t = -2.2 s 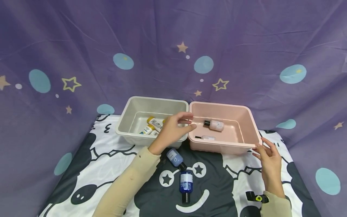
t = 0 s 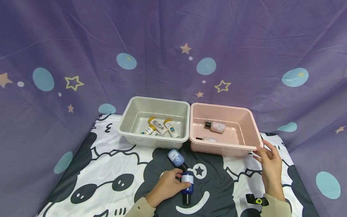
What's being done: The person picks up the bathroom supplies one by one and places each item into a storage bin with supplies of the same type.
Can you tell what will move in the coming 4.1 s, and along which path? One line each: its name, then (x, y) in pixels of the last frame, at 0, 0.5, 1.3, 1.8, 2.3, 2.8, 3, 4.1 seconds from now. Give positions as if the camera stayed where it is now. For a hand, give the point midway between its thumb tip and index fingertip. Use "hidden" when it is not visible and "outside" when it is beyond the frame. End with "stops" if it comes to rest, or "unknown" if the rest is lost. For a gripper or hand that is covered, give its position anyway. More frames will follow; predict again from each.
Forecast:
dark blue bottle with black cap: (188, 186) (188, 186) (186, 186) (189, 177) (197, 151) (208, 130) (213, 121) (218, 114)
left hand: (183, 178) (185, 180) (183, 179) (186, 168) (192, 142) (204, 122) (209, 114) (215, 110)

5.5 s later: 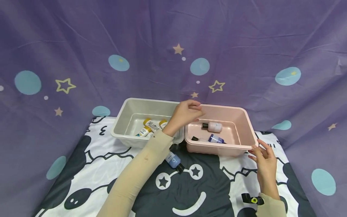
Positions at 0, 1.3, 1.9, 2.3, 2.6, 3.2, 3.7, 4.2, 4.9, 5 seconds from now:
light blue bottle with black cap: (174, 162) (174, 162) (173, 161) (173, 161) (173, 161) (172, 163) (172, 165) (177, 166) (185, 162) (186, 159)
left hand: (199, 109) (167, 154) (162, 154) (165, 153) (166, 153) (165, 155) (166, 158) (171, 159) (177, 154) (178, 150)

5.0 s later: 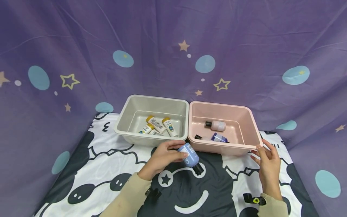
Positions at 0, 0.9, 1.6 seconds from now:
light blue bottle with black cap: (190, 157) (207, 123) (222, 111)
left hand: (182, 149) (199, 113) (215, 104)

